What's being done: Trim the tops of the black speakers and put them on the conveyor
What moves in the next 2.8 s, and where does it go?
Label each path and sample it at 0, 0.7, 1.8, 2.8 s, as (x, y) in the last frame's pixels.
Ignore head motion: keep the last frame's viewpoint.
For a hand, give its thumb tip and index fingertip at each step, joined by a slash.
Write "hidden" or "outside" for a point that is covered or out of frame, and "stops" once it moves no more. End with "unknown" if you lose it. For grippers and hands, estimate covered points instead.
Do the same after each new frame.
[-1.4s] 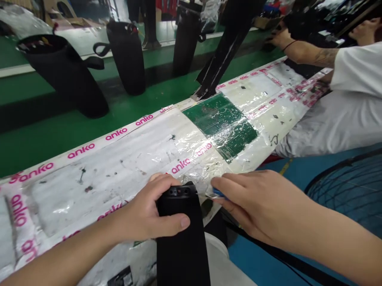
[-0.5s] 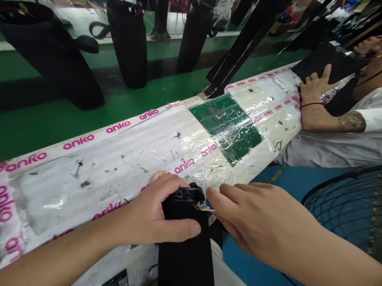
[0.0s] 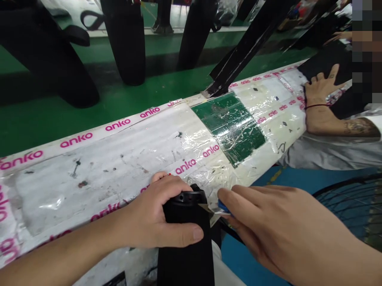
blue utility knife: (218, 207) (209, 211) hidden hidden
black cylindrical speaker: (186, 240) (185, 242) (199, 267) (240, 246)
left hand: (204, 237)/(194, 209) (205, 239)/(193, 210) (198, 228)/(187, 212) (227, 266)/(185, 189)
right hand: (233, 208)/(225, 214) (232, 214)/(215, 217) unknown

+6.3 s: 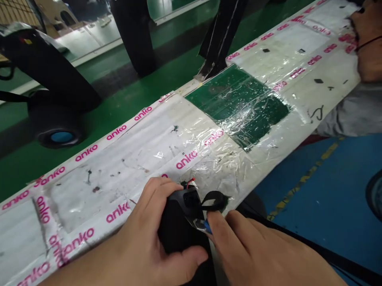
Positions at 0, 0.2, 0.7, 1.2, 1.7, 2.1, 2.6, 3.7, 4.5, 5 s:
blue utility knife: hidden (207, 225) (211, 226) (205, 224) (213, 221) (212, 214) (209, 222) (209, 224) (208, 214) (252, 257)
black cylindrical speaker: (184, 238) (182, 236) (183, 238) (181, 238) (187, 243) (188, 265) (183, 259) (181, 245) (187, 252) (199, 252)
left hand: (197, 245)/(189, 193) (195, 242)/(189, 195) (197, 245)/(190, 196) (198, 244)/(191, 195) (202, 238)/(197, 196) (202, 236)/(194, 200) (197, 241)/(190, 197) (197, 245)/(190, 198) (204, 238)/(195, 201) (198, 259)/(183, 200)

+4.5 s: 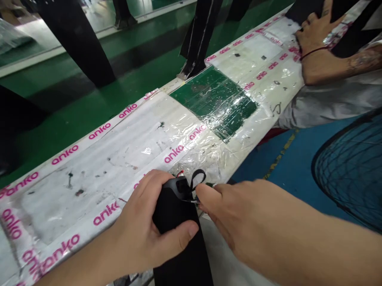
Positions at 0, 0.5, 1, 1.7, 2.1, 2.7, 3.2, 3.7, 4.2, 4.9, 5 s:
blue utility knife: (196, 201) (234, 231) (214, 230) (192, 217) (194, 215) (193, 215) (194, 206) (239, 202) (229, 209) (216, 218) (211, 217)
black cylindrical speaker: (178, 234) (190, 233) (157, 260) (160, 246) (160, 249) (160, 248) (164, 251) (162, 263) (168, 240) (176, 240) (176, 240)
left hand: (193, 221)/(184, 188) (189, 239)/(173, 191) (171, 239)/(157, 218) (176, 239)/(162, 211) (184, 244)/(165, 211) (182, 243)/(163, 213) (181, 233)/(163, 216) (182, 228)/(159, 217) (174, 243)/(162, 184) (193, 254)/(174, 201) (192, 252)/(174, 202)
right hand: (224, 215)/(207, 210) (211, 250)/(209, 216) (221, 231)/(199, 215) (216, 213)/(189, 202) (210, 216)/(188, 201) (211, 218)/(189, 204) (222, 225)/(194, 211) (254, 216)/(245, 225) unknown

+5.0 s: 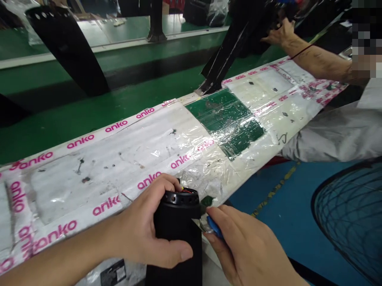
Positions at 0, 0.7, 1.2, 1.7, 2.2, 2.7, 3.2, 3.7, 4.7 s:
blue utility knife: (212, 226) (203, 211) (216, 205) (197, 215) (194, 212) (191, 212) (186, 201) (230, 210) (207, 223)
black cylindrical speaker: (176, 241) (177, 235) (177, 242) (163, 242) (165, 237) (166, 235) (165, 249) (169, 263) (181, 246)
left hand: (190, 256)/(178, 204) (185, 255)/(178, 204) (188, 238)/(172, 205) (173, 232)/(167, 209) (172, 231)/(165, 208) (170, 231)/(167, 208) (178, 225)/(167, 207) (170, 234)/(175, 196) (187, 255)/(182, 204)
right hand: (214, 229)/(204, 215) (224, 214)/(207, 214) (223, 202)/(227, 213) (199, 214)/(192, 211) (197, 211)/(191, 208) (201, 209)/(189, 209) (185, 204)/(189, 206) (218, 213)/(211, 214) (228, 233)/(205, 214)

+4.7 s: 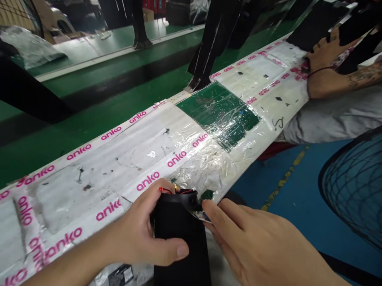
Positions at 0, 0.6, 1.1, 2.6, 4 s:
right hand: (226, 224)/(201, 207) (233, 231)/(202, 209) (225, 226)/(200, 208) (228, 224)/(205, 210) (234, 226)/(209, 210)

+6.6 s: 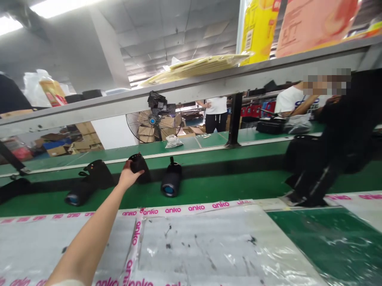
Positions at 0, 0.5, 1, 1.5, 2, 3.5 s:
black cylindrical speaker: (139, 168) (173, 248) outside outside outside outside
left hand: (141, 162)/(137, 159) (169, 226)/(160, 193) outside outside outside outside

